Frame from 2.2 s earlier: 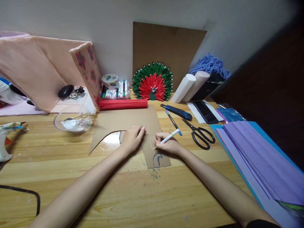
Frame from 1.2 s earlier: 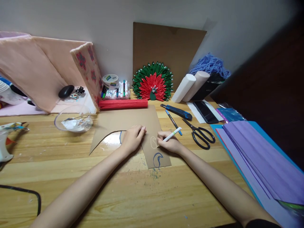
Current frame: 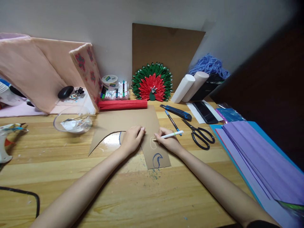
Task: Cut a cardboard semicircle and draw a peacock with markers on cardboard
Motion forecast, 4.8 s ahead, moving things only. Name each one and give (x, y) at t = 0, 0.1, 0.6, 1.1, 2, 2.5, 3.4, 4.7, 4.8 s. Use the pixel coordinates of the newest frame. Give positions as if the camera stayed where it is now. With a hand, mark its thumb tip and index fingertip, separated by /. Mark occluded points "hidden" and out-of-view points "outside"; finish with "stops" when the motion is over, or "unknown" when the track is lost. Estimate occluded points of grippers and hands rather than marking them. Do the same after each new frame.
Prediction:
left hand: (144, 129)/(145, 134) (144, 129)/(146, 134) (144, 129)/(146, 134) (144, 129)/(145, 134) (146, 130)/(146, 135) (149, 135)/(147, 138) (144, 129)/(143, 133) stops
right hand: (155, 135)/(161, 139) (155, 136)/(161, 140) (157, 138)/(164, 141) (157, 139)/(165, 142) (159, 130)/(157, 127) (161, 132)/(159, 132) (160, 129)/(160, 130) (153, 138)/(160, 142) (154, 138)/(160, 142)

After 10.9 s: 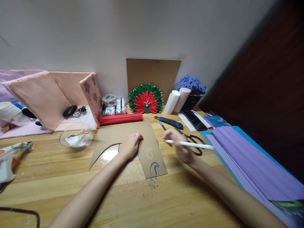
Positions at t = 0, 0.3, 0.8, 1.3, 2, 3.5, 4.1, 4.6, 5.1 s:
white marker: (190, 144) (162, 142) (164, 141) (164, 139) (165, 139) (163, 142) (162, 143) stops
right hand: (162, 138)/(159, 138) (148, 142)/(152, 142) (150, 141)/(156, 146) (151, 142)/(157, 146) (151, 142)/(158, 146) (150, 141)/(156, 146) (148, 144)/(155, 148) (148, 145)/(154, 149) (147, 150)/(154, 153)

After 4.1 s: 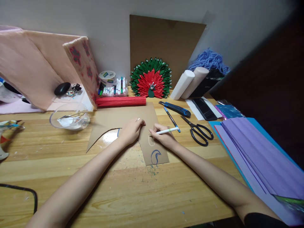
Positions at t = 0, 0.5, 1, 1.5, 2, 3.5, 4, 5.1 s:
right hand: (150, 131)/(157, 136) (150, 132)/(156, 137) (149, 137)/(156, 140) (152, 128)/(159, 133) (154, 129)/(160, 133) (152, 131)/(158, 136) stops

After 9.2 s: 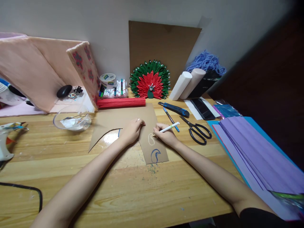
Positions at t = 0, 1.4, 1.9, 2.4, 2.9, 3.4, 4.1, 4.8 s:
small white marker cap: (138, 120) (138, 119) (138, 120) (138, 119) (138, 120) (144, 123) (147, 125) (143, 122)
left hand: (141, 125)/(145, 126) (141, 125)/(145, 126) (141, 125)/(145, 126) (141, 125)/(145, 126) (141, 125)/(145, 126) (145, 126)/(148, 123) (147, 128)/(150, 127) (144, 124)/(144, 127)
right hand: (153, 129)/(159, 135) (152, 130)/(158, 135) (152, 130)/(159, 136) (154, 133)/(159, 136) (153, 136)/(160, 139) (160, 121)/(159, 121) (159, 123)/(157, 125) (149, 135)/(156, 139)

